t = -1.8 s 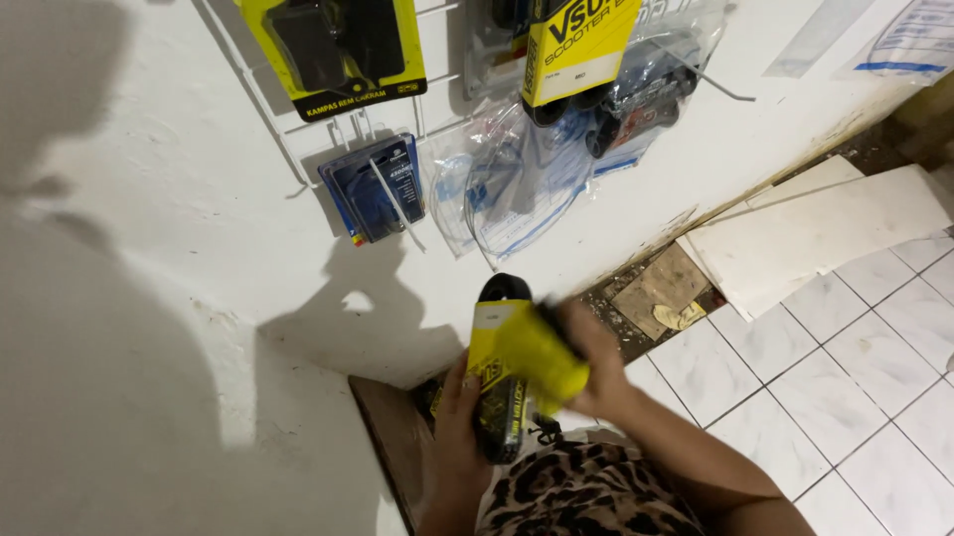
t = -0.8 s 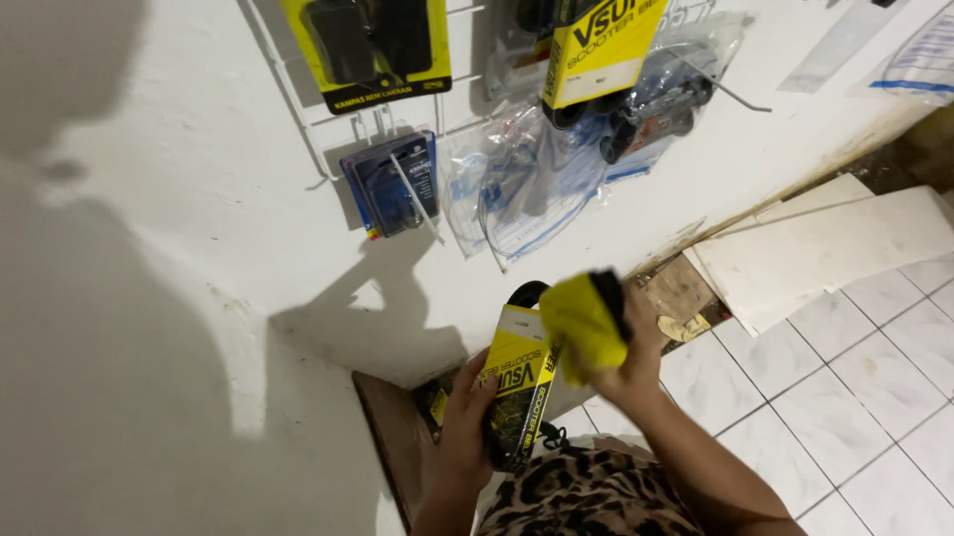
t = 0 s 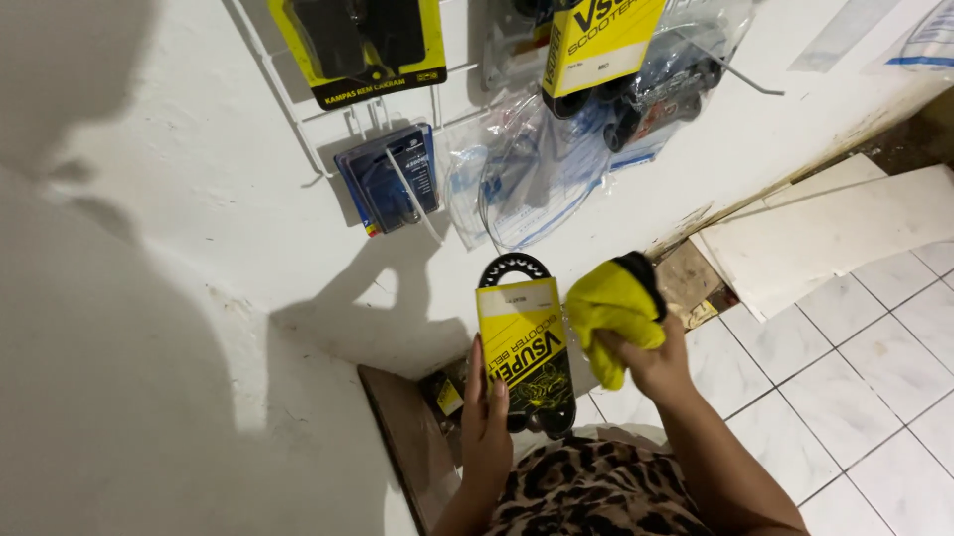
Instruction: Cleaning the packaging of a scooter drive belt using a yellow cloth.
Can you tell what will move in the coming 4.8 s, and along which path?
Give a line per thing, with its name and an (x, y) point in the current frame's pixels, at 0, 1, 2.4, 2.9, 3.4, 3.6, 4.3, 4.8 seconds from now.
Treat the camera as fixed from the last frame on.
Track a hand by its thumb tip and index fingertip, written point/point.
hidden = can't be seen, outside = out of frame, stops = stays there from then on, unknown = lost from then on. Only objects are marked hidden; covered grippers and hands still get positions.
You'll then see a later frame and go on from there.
scooter belt in yellow sleeve: (525, 345) (515, 341) (503, 334) (515, 332) (517, 338) (522, 345) (534, 350) (507, 334)
yellow cloth with black edge: (616, 310) (570, 325) (562, 374) (546, 400) (571, 358) (581, 344) (605, 312) (563, 361)
left hand: (499, 388)/(479, 341) (542, 427)/(505, 362) (538, 424)/(513, 379) (537, 427)/(512, 387) (547, 427)/(513, 379) (551, 426)/(521, 376) (549, 434)/(514, 383) (544, 427)/(507, 375)
right hand: (607, 340)/(602, 320) (550, 331)/(562, 298) (540, 383)/(545, 352) (508, 405)/(543, 377) (553, 372)/(605, 298) (560, 347)/(570, 319) (588, 331)/(596, 303) (534, 388)/(589, 308)

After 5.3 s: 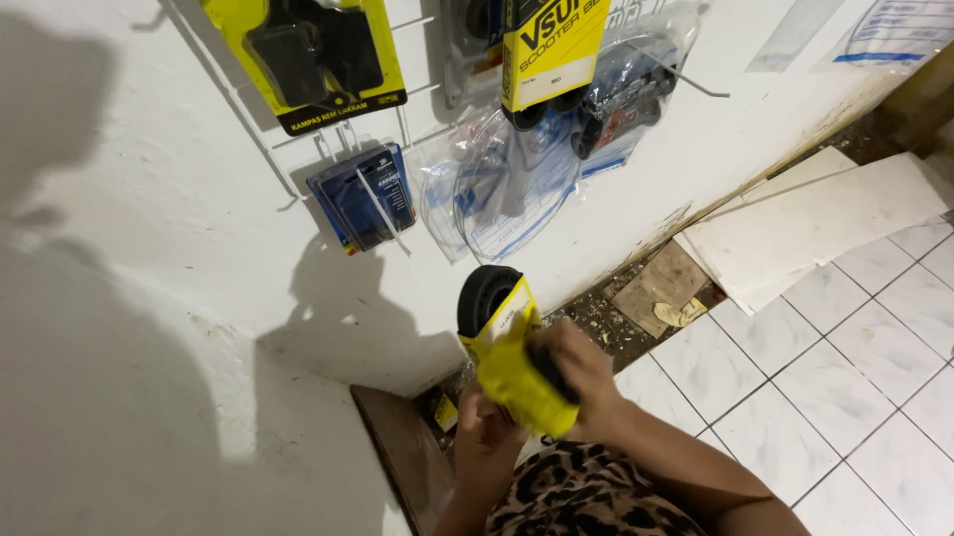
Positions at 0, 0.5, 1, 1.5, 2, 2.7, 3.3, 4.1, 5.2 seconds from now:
scooter belt in yellow sleeve: (498, 328) (508, 356) (514, 355) (489, 332) (494, 329) (505, 334) (505, 333) (501, 328) (493, 330)
yellow cloth with black edge: (528, 384) (561, 330) (581, 311) (551, 372) (541, 376) (548, 395) (556, 372) (533, 397) (548, 354)
left hand: (527, 429)/(502, 381) (534, 438)/(499, 379) (532, 442)/(491, 386) (516, 432)/(466, 369) (521, 426)/(472, 360) (533, 441)/(480, 353) (530, 432)/(479, 351) (530, 436)/(474, 350) (517, 435)/(465, 355)
right hand: (511, 424)/(519, 371) (536, 338)/(538, 321) (556, 317)/(559, 291) (533, 380)/(535, 350) (533, 392)/(527, 356) (550, 415)/(523, 390) (545, 390)/(526, 365) (531, 419)/(505, 393) (530, 373)/(520, 350)

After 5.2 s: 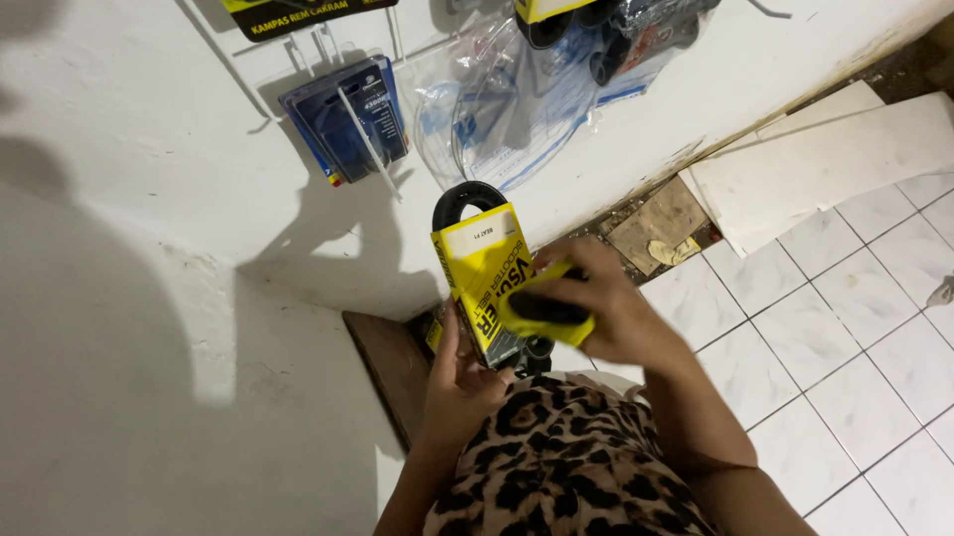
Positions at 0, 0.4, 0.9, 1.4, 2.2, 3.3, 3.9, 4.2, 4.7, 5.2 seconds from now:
scooter belt in yellow sleeve: (487, 275) (469, 276) (444, 276) (468, 282) (477, 283) (474, 299) (469, 305) (475, 287) (493, 292) (491, 294)
yellow cloth with black edge: (547, 308) (562, 316) (553, 315) (568, 338) (580, 332) (563, 322) (561, 330) (538, 365) (545, 352) (543, 357)
left hand: (506, 384)/(455, 301) (489, 381)/(439, 301) (473, 356)/(415, 296) (478, 381)/(441, 300) (467, 387)/(448, 302) (476, 372)/(448, 301) (478, 364)/(439, 307) (481, 372)/(444, 301) (486, 380)/(460, 304) (478, 366)/(459, 305)
right hand: (526, 326)/(517, 303) (546, 329)/(533, 309) (541, 328)/(529, 299) (556, 353)/(541, 326) (561, 344)/(552, 315) (549, 339)/(542, 306) (543, 344)/(545, 317) (537, 380)/(514, 350) (531, 366)/(512, 337) (527, 370)/(518, 340)

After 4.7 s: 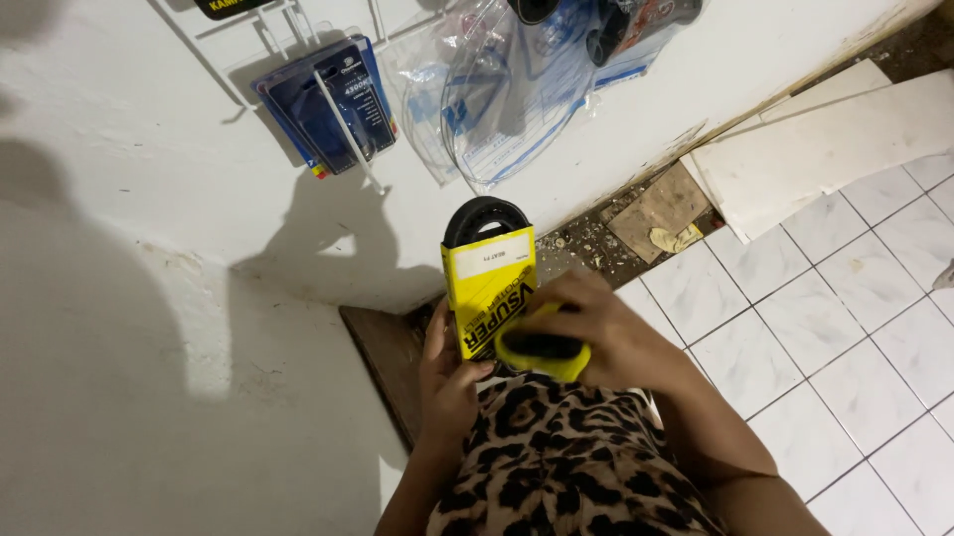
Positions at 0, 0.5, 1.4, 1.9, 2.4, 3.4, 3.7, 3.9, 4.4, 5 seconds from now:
scooter belt in yellow sleeve: (490, 286) (488, 287) (477, 299) (488, 304) (502, 324) (511, 337) (496, 319) (500, 315) (475, 307) (473, 306)
yellow cloth with black edge: (543, 347) (540, 353) (536, 403) (540, 384) (576, 292) (554, 295) (506, 407) (502, 410) (497, 414) (504, 397)
left hand: (484, 375)/(457, 298) (476, 361)/(456, 299) (449, 324)/(443, 296) (462, 337)/(462, 306) (476, 340)/(479, 309) (494, 366)/(511, 309) (464, 346)/(509, 330) (452, 326)/(505, 318) (439, 297)/(498, 300) (433, 311)/(492, 302)
right hand: (528, 361)/(509, 333) (524, 366)/(515, 336) (524, 420)/(512, 388) (528, 398)/(532, 369) (555, 304)/(566, 282) (528, 307)/(553, 259) (485, 386)/(488, 391) (510, 407)/(496, 386) (503, 424)/(482, 393) (496, 396)/(485, 374)

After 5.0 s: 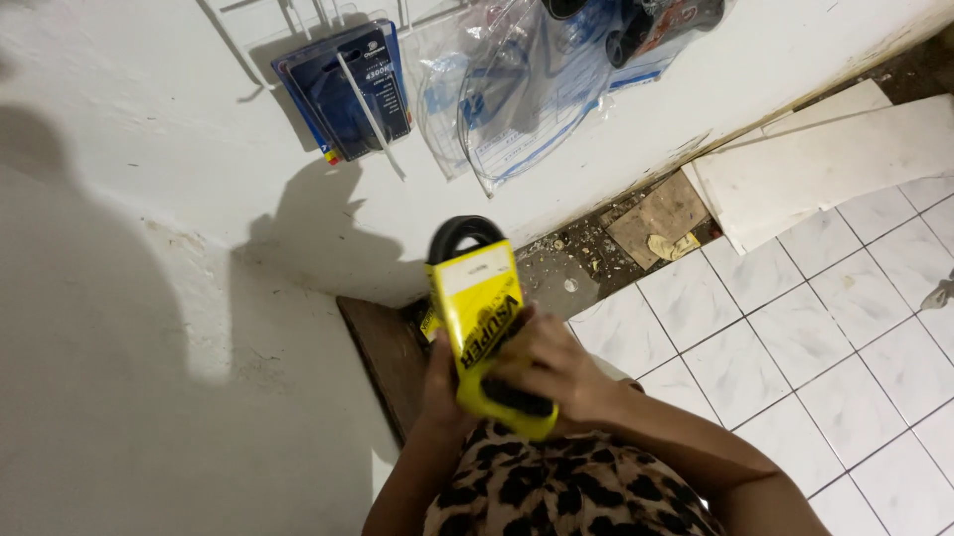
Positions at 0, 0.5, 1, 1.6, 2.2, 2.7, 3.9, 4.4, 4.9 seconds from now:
scooter belt in yellow sleeve: (477, 305) (495, 311) (517, 344) (509, 297) (515, 341) (512, 341) (511, 345) (518, 341) (504, 330)
yellow cloth with black edge: (508, 399) (527, 365) (574, 308) (505, 376) (574, 266) (589, 281) (559, 312) (591, 275) (582, 286)
left hand: (437, 309)/(497, 302) (473, 367)/(481, 346) (499, 381)/(508, 352) (502, 384)/(504, 367) (498, 376)/(510, 344) (508, 385)/(510, 353) (498, 375)/(503, 346) (494, 378)/(501, 344) (492, 381)/(505, 339)
right hand: (500, 398)/(490, 375) (515, 359)/(536, 356) (531, 304)/(547, 303) (494, 359)/(493, 339) (550, 291)/(560, 260) (563, 295)/(561, 283) (526, 316)/(568, 267) (564, 286)/(580, 265) (552, 302)/(562, 297)

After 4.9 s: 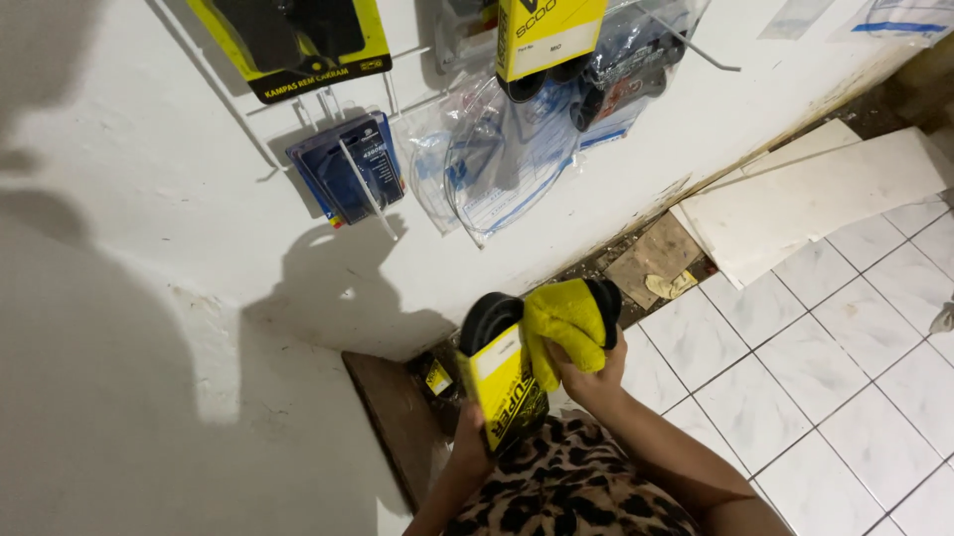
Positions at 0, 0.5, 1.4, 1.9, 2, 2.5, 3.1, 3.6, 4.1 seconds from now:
scooter belt in yellow sleeve: (501, 372) (505, 388) (501, 380) (506, 397) (526, 383) (509, 375) (470, 351) (476, 353) (479, 355)
yellow cloth with black edge: (569, 325) (539, 337) (532, 339) (534, 356) (571, 307) (573, 332) (532, 414) (524, 425) (514, 429)
left hand: (491, 423)/(503, 381) (494, 416)/(507, 383) (494, 403)/(500, 367) (500, 400)/(505, 368) (507, 412)/(529, 387) (483, 411)/(494, 403) (432, 376)/(462, 361) (436, 382)/(465, 368) (439, 392)/(466, 379)
right hand: (543, 341)/(551, 336) (512, 342)/(525, 307) (513, 347)/(514, 322) (507, 376)/(530, 337) (548, 315)/(539, 310) (546, 333)/(543, 329) (512, 421)/(518, 396) (506, 398)/(508, 404) (500, 395)/(501, 409)

